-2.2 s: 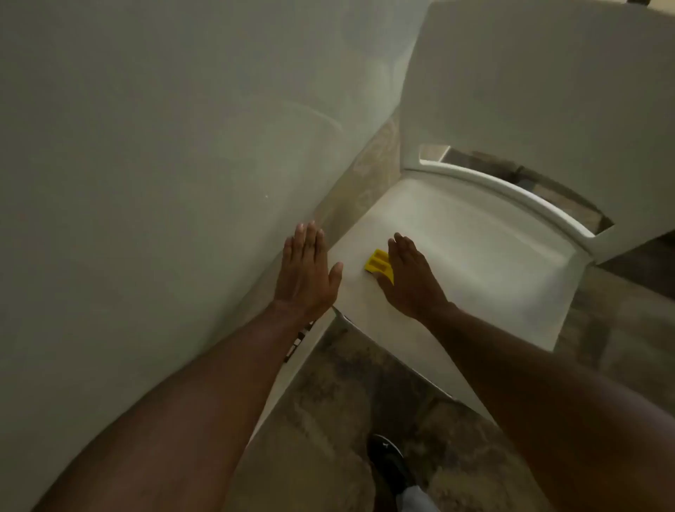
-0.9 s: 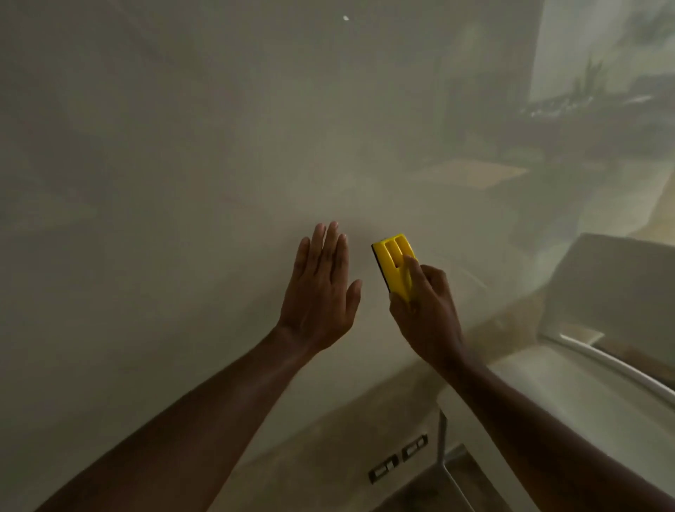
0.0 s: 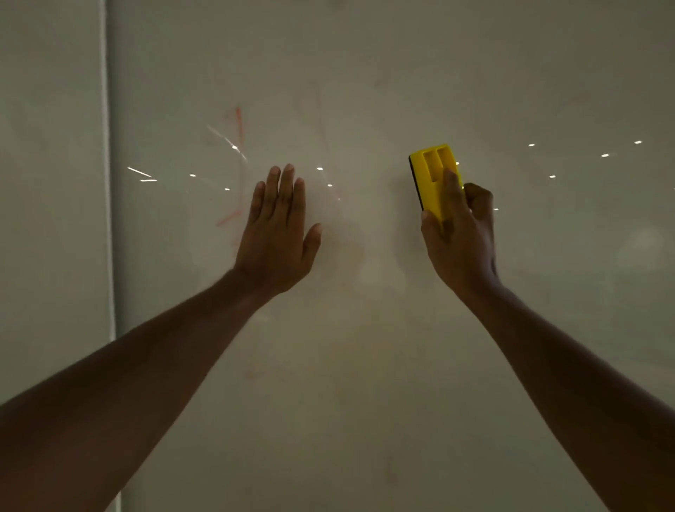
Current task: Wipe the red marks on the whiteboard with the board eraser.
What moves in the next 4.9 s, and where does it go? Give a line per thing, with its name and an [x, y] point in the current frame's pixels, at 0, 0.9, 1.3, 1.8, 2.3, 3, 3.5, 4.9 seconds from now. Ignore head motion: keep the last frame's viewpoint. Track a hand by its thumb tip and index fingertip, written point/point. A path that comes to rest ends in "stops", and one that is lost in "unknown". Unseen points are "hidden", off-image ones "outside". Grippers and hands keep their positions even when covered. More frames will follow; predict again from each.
yellow board eraser: [439, 185] [260, 234] [235, 254] [252, 255] [228, 136] [400, 68] [471, 83] [561, 113]
left hand: [314, 224]/[294, 183] [198, 225]/[195, 192] [187, 230]/[183, 200] [184, 228]/[194, 194] [207, 201]/[181, 177] [236, 190]/[221, 165] [278, 183]/[271, 154] [367, 164]/[358, 139]
right hand: [428, 217]/[454, 170] [279, 247]/[252, 231] [265, 263]/[227, 249] [275, 262]/[241, 248] [248, 151]/[223, 125] [393, 99]/[406, 54] [462, 109]/[478, 63] [549, 143]/[559, 100]

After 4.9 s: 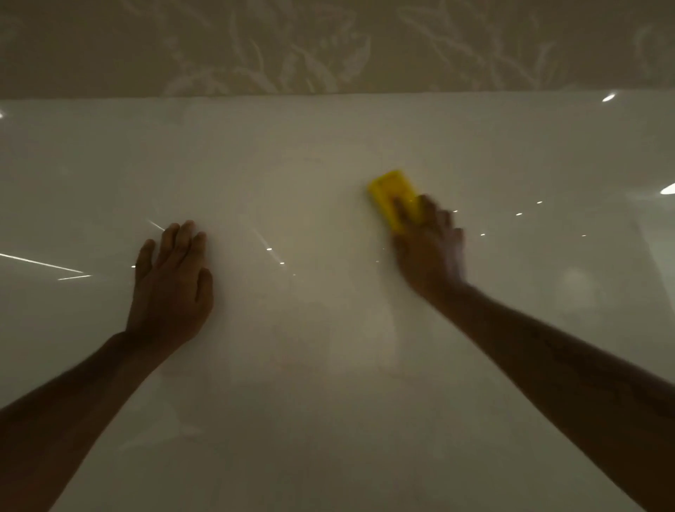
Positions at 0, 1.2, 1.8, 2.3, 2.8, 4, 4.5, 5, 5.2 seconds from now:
yellow board eraser: [400, 204] [352, 176] [291, 167] [189, 143] [225, 235] outside [37, 508] [174, 441] outside
left hand: [201, 272]/[200, 243] [73, 300]/[83, 269] [51, 304]/[42, 270] [48, 311]/[26, 275] [27, 318]/[10, 280] outside outside outside outside
right hand: [399, 231]/[398, 191] [338, 197]/[358, 163] [278, 188]/[296, 153] [188, 169]/[191, 130] [224, 268]/[225, 226] outside outside [183, 481]/[169, 438] outside

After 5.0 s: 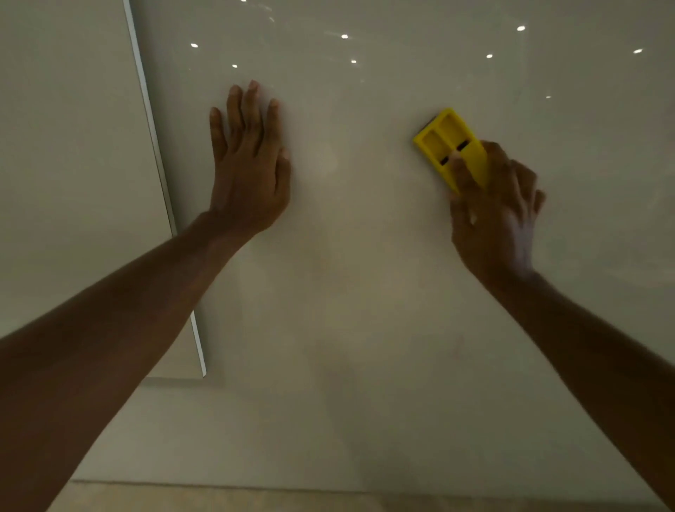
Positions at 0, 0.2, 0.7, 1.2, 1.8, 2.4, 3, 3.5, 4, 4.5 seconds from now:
yellow board eraser: [456, 152] [367, 251] [404, 278] [411, 374] [454, 330] outside outside [666, 231] outside outside
left hand: [281, 147]/[269, 100] [286, 158]/[274, 110] [293, 179]/[281, 135] [331, 178]/[318, 134] [408, 151]/[397, 105] [470, 154]/[463, 106] [501, 152]/[493, 105] [504, 157]/[494, 111] [518, 142]/[507, 93] [531, 112]/[514, 60]
right hand: [456, 188]/[456, 147] [387, 275]/[364, 252] [415, 296]/[391, 276] [446, 380]/[410, 377] [479, 347]/[451, 332] outside outside [663, 269]/[671, 236] outside outside

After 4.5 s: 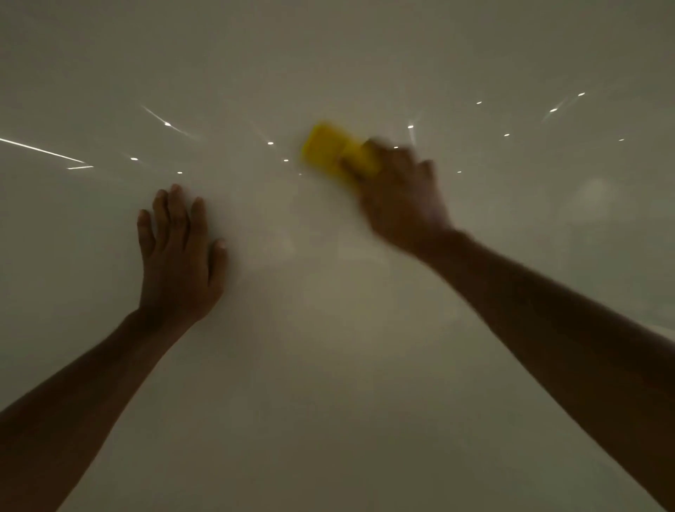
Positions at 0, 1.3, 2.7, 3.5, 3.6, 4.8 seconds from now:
yellow board eraser: [342, 155] [279, 209] outside [368, 68] [424, 144] hidden
left hand: [217, 238]/[194, 200] [82, 243]/[65, 205] [29, 240]/[22, 207] [82, 221]/[67, 182] [105, 218]/[89, 178] unknown
right hand: [365, 189]/[342, 152] [296, 247]/[279, 208] [106, 31]/outside [355, 108]/[374, 49] [402, 177]/[432, 134] unknown

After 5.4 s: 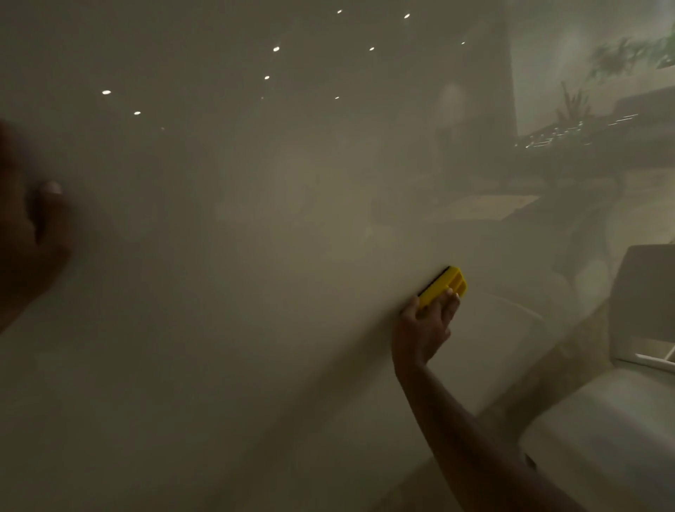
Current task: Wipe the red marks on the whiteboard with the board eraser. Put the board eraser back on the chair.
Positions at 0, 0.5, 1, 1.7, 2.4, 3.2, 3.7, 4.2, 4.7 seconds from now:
yellow board eraser: hidden [215, 410] [325, 307] [381, 389] outside [485, 377] [595, 420] [622, 447] [625, 449]

